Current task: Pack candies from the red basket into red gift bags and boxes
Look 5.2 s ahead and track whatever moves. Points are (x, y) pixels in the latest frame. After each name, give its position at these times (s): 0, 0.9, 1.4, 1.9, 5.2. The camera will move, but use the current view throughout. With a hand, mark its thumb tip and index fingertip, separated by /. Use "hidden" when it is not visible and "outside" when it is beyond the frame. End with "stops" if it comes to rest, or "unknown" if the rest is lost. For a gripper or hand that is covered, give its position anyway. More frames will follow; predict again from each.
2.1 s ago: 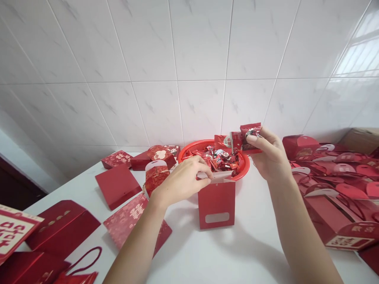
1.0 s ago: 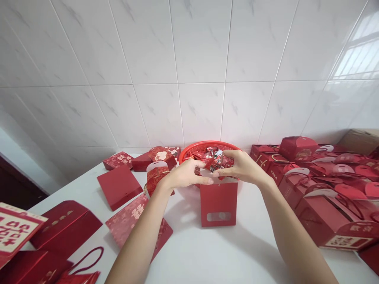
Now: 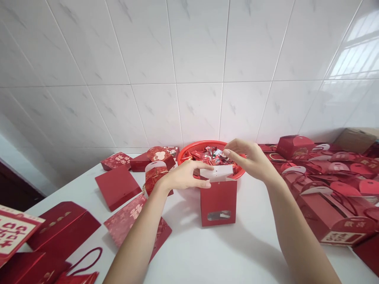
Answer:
red gift bag with window: (219, 200) (217, 183) (222, 177) (216, 179) hidden
left hand: (212, 184)/(216, 168) (206, 155)/(208, 154) (207, 154)/(210, 152) (208, 155)/(207, 147) (211, 171)/(212, 178)
right hand: (223, 151)/(224, 155) (223, 159)/(220, 160) (227, 151)/(227, 156) (229, 160)/(223, 156) unknown

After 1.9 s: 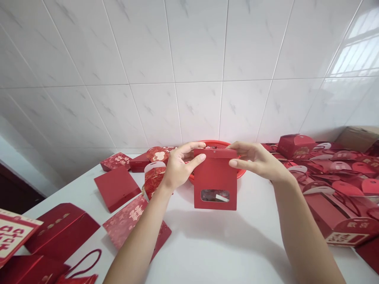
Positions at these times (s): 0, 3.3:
left hand: (207, 155)/(206, 147) (211, 170)/(212, 177)

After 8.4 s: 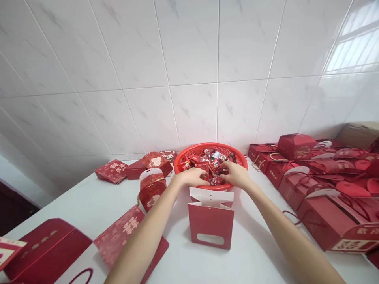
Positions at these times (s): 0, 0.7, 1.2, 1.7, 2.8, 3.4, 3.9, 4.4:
handful of assorted wrapped candies: hidden (219, 176) (227, 165) (229, 166) (218, 160) (220, 158) (230, 155) (228, 156)
right hand: (220, 175)/(220, 170) (219, 180)/(222, 181) (229, 164)/(227, 163) (231, 165)/(226, 162) (219, 165)/(218, 166) (222, 157)/(220, 159) (230, 151)/(231, 153) (228, 153)/(228, 155)

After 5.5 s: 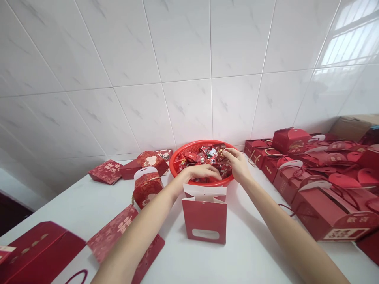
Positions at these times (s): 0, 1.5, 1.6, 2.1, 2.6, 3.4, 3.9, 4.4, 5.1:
handful of assorted wrapped candies: (221, 153) (225, 153) (224, 155) (223, 150) (221, 150) (218, 153) (215, 159) (215, 159) (221, 158)
left hand: (220, 181)/(219, 183) (221, 182)/(218, 185) (220, 182)/(216, 186) (210, 185)/(213, 187) (210, 157)/(213, 157) (211, 155)/(211, 146) (213, 151)/(211, 155) (209, 154)/(214, 152) (217, 160)/(210, 141)
right hand: (221, 150)/(222, 153) (225, 150)/(226, 151) (225, 150)/(226, 151) (224, 150)/(225, 150) (224, 150)/(224, 150) (220, 151)/(222, 153) (213, 160)/(211, 154) (214, 157)/(216, 156) (216, 156)/(218, 156)

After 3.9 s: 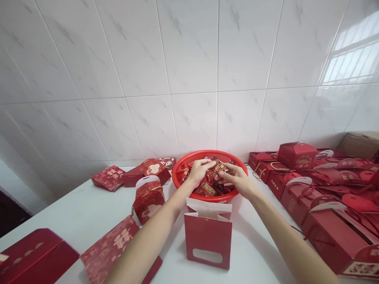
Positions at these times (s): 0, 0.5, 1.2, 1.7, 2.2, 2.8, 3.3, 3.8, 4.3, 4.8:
handful of assorted wrapped candies: (220, 170) (219, 170) (226, 169) (227, 168) (234, 167) (232, 168) (237, 166) stops
left hand: (218, 161)/(216, 165) (214, 165)/(219, 163) (221, 171)/(215, 151) (221, 170)/(217, 153) (220, 193)/(223, 183) (218, 195)/(222, 196) (219, 166)/(217, 167) (211, 166)/(216, 167) (219, 196)/(220, 195) (216, 194)/(218, 195)
right hand: (218, 171)/(215, 165) (219, 168)/(221, 167) (221, 167)/(223, 166) (225, 162)/(224, 162) (227, 162)/(230, 160) (225, 164)/(227, 160) (231, 162)/(233, 160) (230, 163)/(232, 160) stops

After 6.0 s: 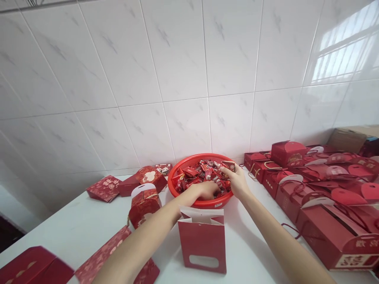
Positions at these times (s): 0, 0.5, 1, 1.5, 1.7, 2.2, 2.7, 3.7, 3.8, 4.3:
left hand: (211, 201)/(215, 202) (210, 171)/(210, 171) (214, 171)/(212, 167) (213, 172)/(213, 166) (214, 172)/(214, 167) (211, 167)/(210, 165) (209, 170)/(208, 170) (213, 174)/(218, 163) (214, 178)/(221, 164) (218, 175)/(219, 165)
right hand: (219, 167)/(222, 162) (222, 165)/(225, 162) (217, 169)/(218, 163) (215, 170)/(215, 166) (213, 171)/(214, 167) (214, 169)/(218, 166) stops

